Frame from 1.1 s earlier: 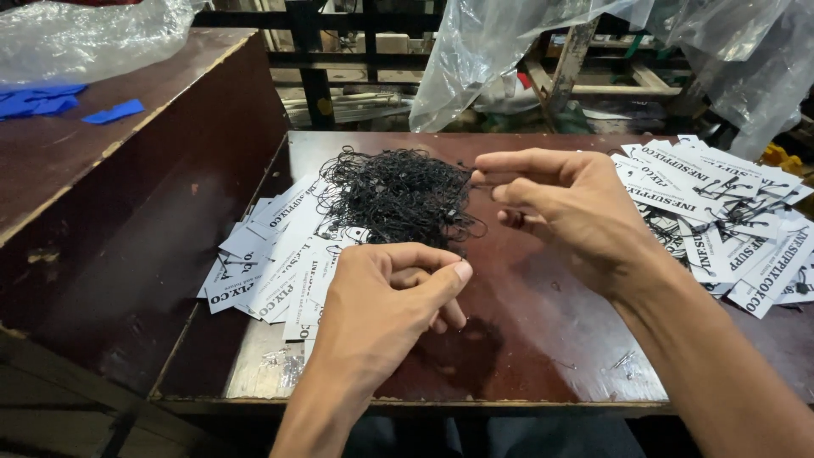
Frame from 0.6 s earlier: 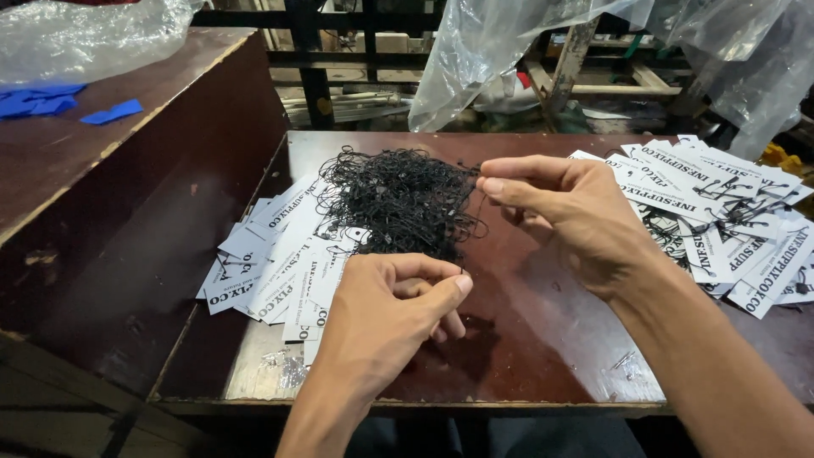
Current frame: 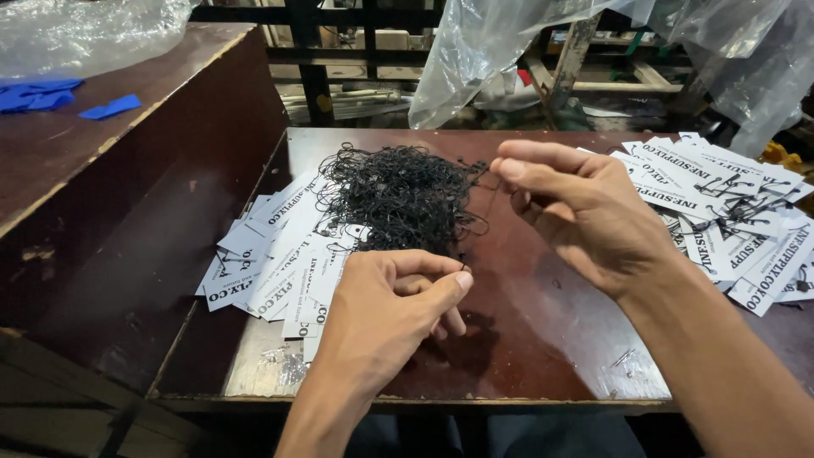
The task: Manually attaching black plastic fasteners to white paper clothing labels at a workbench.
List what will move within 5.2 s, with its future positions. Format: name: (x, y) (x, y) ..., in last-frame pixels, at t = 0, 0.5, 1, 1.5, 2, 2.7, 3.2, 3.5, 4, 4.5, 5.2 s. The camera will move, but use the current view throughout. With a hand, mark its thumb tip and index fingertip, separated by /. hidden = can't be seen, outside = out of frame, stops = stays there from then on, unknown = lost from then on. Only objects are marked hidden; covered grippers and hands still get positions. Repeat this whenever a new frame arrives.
black string loop fastener: hidden (478, 219) (481, 222) (494, 222) hidden hidden hidden hidden (469, 268) (464, 260) (462, 249)
left hand: (469, 275)/(476, 285) (476, 274)/(479, 286) (482, 276)/(487, 296) (463, 274)/(468, 282) (457, 284)/(473, 286) (433, 299)/(440, 310) (431, 309)/(441, 305) (368, 248)/(366, 246) (312, 182)/(286, 172) (310, 199)/(278, 164) (325, 221)/(289, 177)
right hand: (505, 174)/(501, 154) (489, 210)/(490, 198) (491, 224)/(485, 212) (501, 218)/(500, 205) (445, 262)/(427, 259) (443, 302)/(439, 310) (434, 299)/(442, 327) (449, 278)/(456, 303) (471, 269)/(477, 280) (462, 272)/(471, 259) (453, 253)/(454, 267)

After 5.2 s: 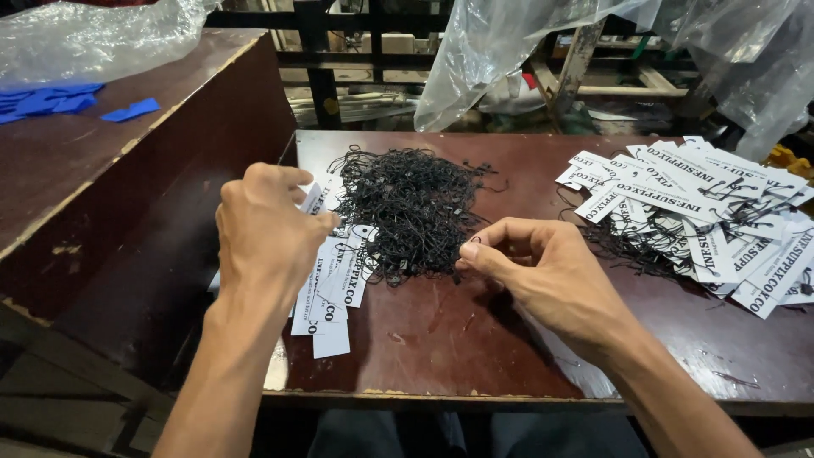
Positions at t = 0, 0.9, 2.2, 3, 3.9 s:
white paper clothing label: (310, 200) (376, 261) (450, 269) (460, 263) (443, 304)
left hand: (336, 221)/(301, 178) (390, 293)/(370, 239) (474, 299)/(460, 258) (449, 247)/(470, 250) (467, 241)/(471, 245)
right hand: (460, 252)/(461, 266) (454, 259)/(459, 271) (466, 246)/(455, 263) (466, 241)/(459, 245) (461, 246)/(461, 247)

